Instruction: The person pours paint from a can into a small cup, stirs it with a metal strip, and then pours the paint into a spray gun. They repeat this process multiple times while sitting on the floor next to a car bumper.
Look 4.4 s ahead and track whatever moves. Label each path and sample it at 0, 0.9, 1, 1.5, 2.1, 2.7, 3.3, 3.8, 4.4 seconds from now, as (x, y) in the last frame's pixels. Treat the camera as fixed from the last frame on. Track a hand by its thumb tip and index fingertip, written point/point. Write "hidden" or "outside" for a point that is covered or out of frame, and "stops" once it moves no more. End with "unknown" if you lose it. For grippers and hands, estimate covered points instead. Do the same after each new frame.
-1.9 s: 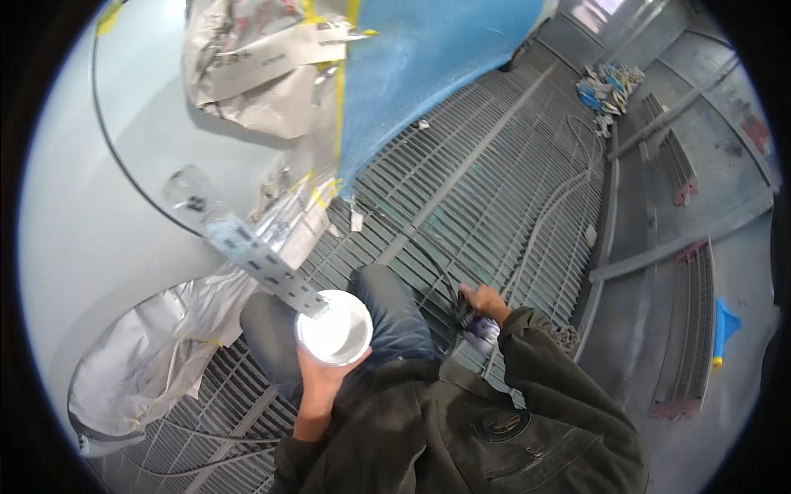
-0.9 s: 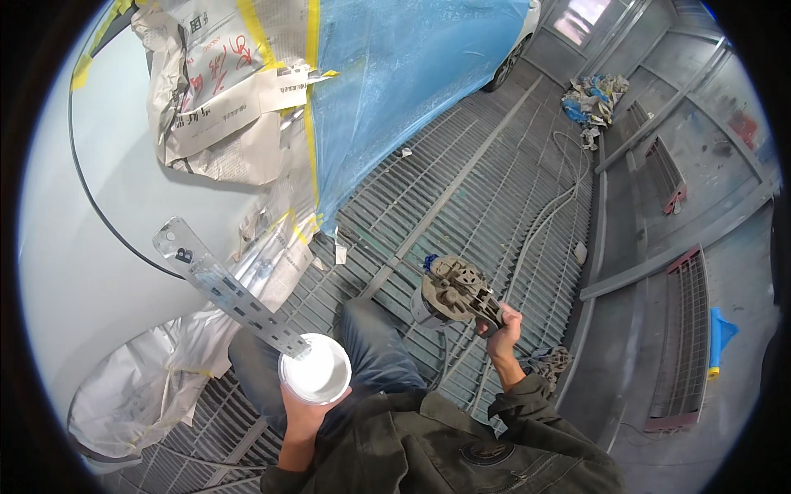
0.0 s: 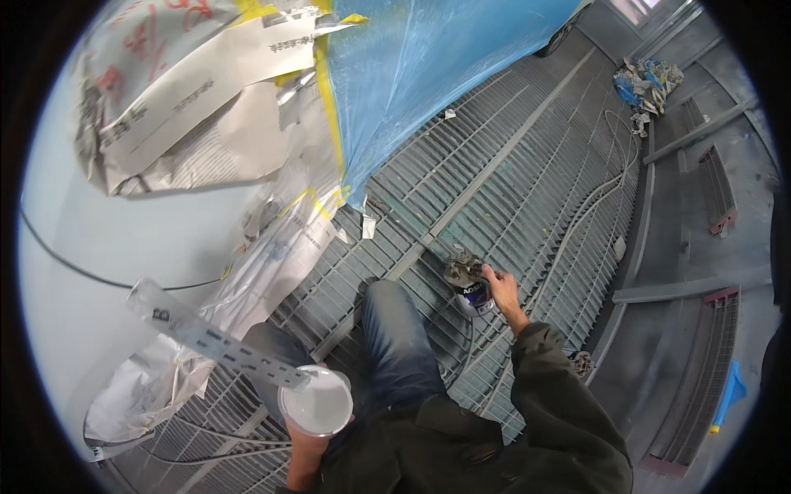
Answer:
white plastic cup: (316, 401) (332, 372) (333, 375) (334, 374) (341, 379) (344, 373) (344, 375) (342, 373) (341, 358)
slotted metal stirring strip: (218, 347) (220, 360) (219, 373) (217, 372) (219, 371) (224, 367) (215, 374) (215, 368) (234, 360)
paint can with handled pouring lid: (470, 284) (470, 221) (468, 215) (463, 214) (464, 223) (461, 223) (473, 250) (489, 234) (465, 210)
left hand: (355, 417)/(305, 366) (382, 394)/(322, 345) (384, 396)/(324, 346) (382, 397)/(326, 347) (377, 403)/(327, 350) (391, 395)/(333, 345) (383, 396)/(333, 349) (376, 401)/(328, 345) (377, 390)/(336, 337)
right hand: (484, 265)/(486, 283) (465, 234)/(480, 225) (464, 224)/(478, 218) (454, 227)/(470, 221) (447, 222)/(464, 228) (446, 219)/(464, 229) (472, 220)/(482, 233) (503, 224)/(507, 232) (457, 174)/(471, 187)

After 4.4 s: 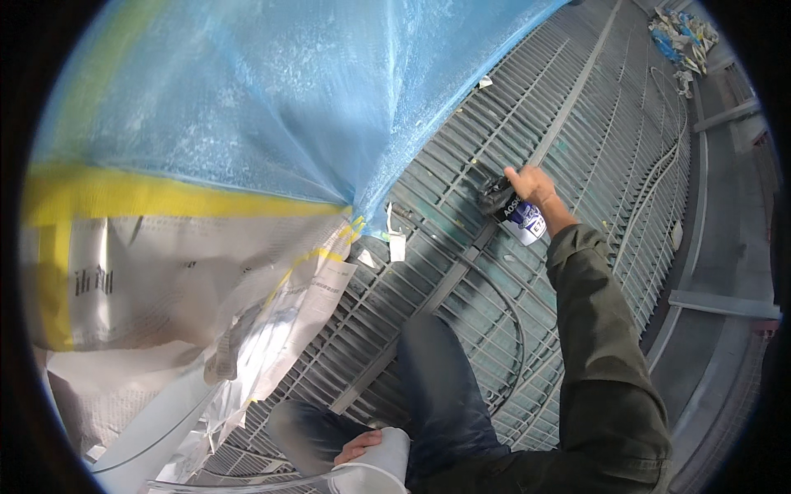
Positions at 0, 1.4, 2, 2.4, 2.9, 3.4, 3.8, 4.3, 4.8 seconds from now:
white plastic cup: (373, 467) (369, 486) outside (339, 490) (345, 492) outside outside outside outside
slotted metal stirring strip: (260, 488) (255, 488) (242, 489) (237, 457) (248, 444) (262, 455) outside hidden hidden
paint can with handled pouring lid: (515, 210) (521, 274) (485, 444) (465, 469) (582, 389) hidden hidden hidden hidden
left hand: (415, 492)/(365, 446) outside/(355, 455) outside/(335, 489) outside/(324, 473) outside/(322, 475) outside/(355, 484) outside outside outside
right hand: (504, 167)/(522, 179) (560, 248)/(549, 277) (559, 490)/(526, 452) outside/(536, 465) (592, 387)/(619, 369) unknown

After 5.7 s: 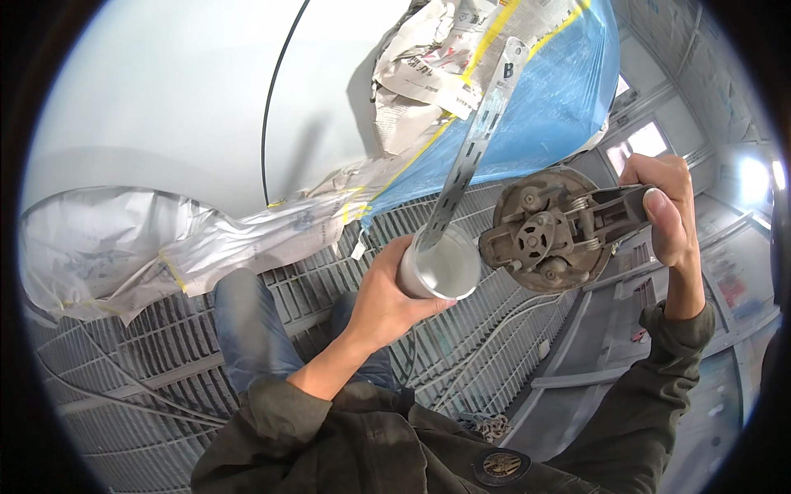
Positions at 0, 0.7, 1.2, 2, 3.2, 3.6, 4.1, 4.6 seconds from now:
slotted metal stirring strip: (476, 143) (494, 145) (488, 143) (490, 145) (480, 148) (476, 148) (473, 156) (461, 160)
right hand: (648, 198)/(641, 197) (669, 199)/(656, 197) (670, 194)/(655, 192) (671, 192)/(658, 194) (646, 303)/(669, 225) (626, 348)/(666, 243) (628, 355)/(665, 248) (623, 344)/(658, 244)

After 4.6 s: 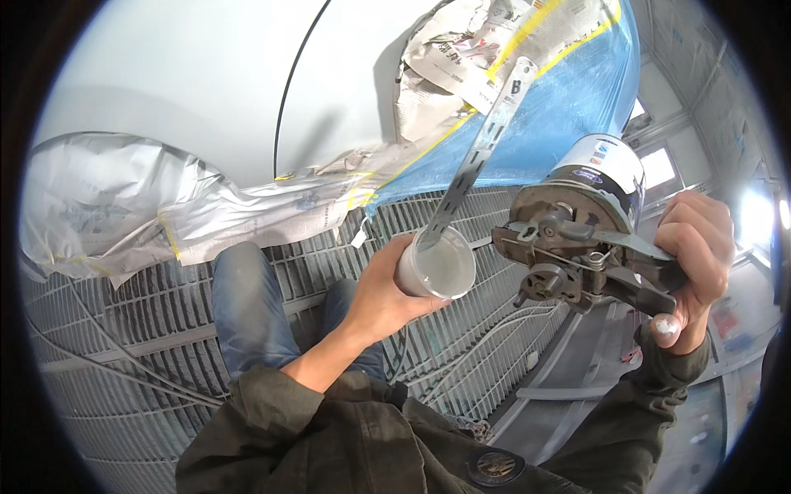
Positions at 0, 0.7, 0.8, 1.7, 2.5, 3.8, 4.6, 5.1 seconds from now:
white plastic cup: (438, 264) (363, 296) (340, 307) (323, 318) (335, 292) (330, 270) stops
slotted metal stirring strip: (480, 152) (359, 195) (315, 205) (286, 220) (436, 265) (419, 222) (412, 207) (412, 222)
paint can with handled pouring lid: (573, 221) (492, 273) (462, 285) (449, 263) stops
left hand: (445, 304)/(422, 242) (373, 324)/(353, 274) (356, 336)/(334, 286) (343, 347)/(318, 294) (351, 321)/(330, 271) (344, 300)/(316, 254) (348, 298)/(319, 252) (353, 295)/(324, 252)
right hand: (636, 342)/(671, 250) (539, 263)/(522, 275) (493, 276)/(479, 290) (446, 246)/(443, 241) (402, 297)/(392, 284) (395, 256)/(378, 203) (380, 255)/(377, 239) (382, 264)/(368, 231)

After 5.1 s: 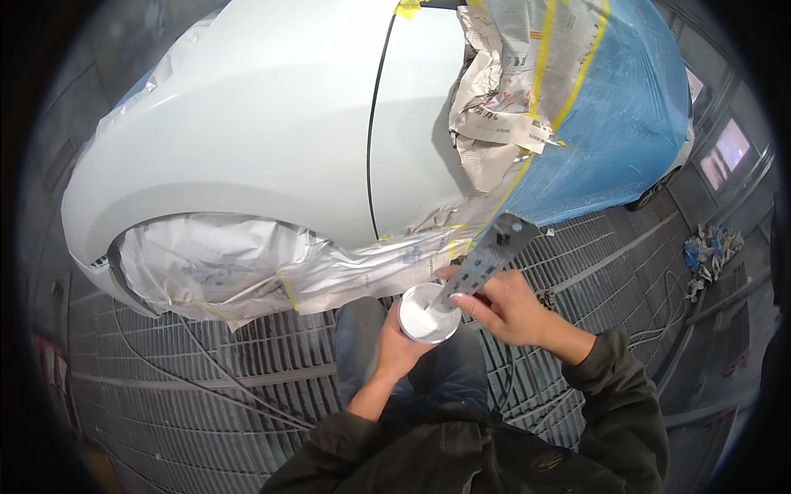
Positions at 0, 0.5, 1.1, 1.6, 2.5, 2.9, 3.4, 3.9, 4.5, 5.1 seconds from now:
white plastic cup: (429, 314) (428, 310) (437, 312) (437, 318) (433, 315) (431, 308) (440, 311) (433, 284) (407, 184) (404, 158)
slotted metal stirring strip: (480, 266) (486, 279) (506, 270) (527, 262) (496, 256) (504, 258) (524, 254) (490, 207) (435, 88) (429, 59)
left hand: (446, 331)/(421, 297) (447, 331)/(421, 297) (454, 331)/(432, 299) (454, 333)/(430, 302) (449, 333)/(427, 298) (450, 329)/(428, 289) (456, 329)/(431, 293) (448, 308)/(419, 264) (435, 209)/(402, 180) (435, 178)/(400, 155)
right hand: (458, 302)/(445, 277) (457, 313)/(448, 297) (463, 311)/(449, 282) (475, 299)/(464, 275) (466, 296)/(454, 268) (465, 299)/(455, 272) (476, 293)/(469, 271) (466, 247)/(470, 240) (433, 115)/(443, 127) (427, 81)/(439, 95)

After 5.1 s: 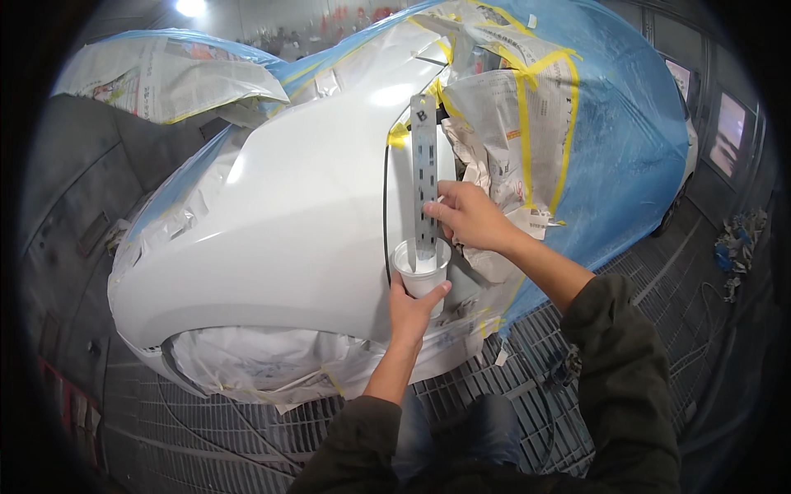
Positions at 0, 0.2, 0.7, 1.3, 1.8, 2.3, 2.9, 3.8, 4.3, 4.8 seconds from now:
white plastic cup: (421, 268) (422, 265) (421, 265) (419, 266) (422, 268) (423, 277) (422, 273) (443, 332) (421, 427) (402, 436)
slotted metal stirring strip: (425, 182) (427, 162) (420, 166) (427, 159) (429, 170) (420, 201) (424, 189) (438, 244) (395, 362) (375, 376)
right hand: (426, 205)/(440, 213) (428, 184)/(440, 192) (423, 181)/(431, 186) (428, 149)/(432, 157) (430, 138)/(430, 148) (422, 214)/(431, 216) (425, 186)/(427, 181) (444, 278)/(452, 280) (566, 376)/(562, 382) (572, 375)/(564, 386)

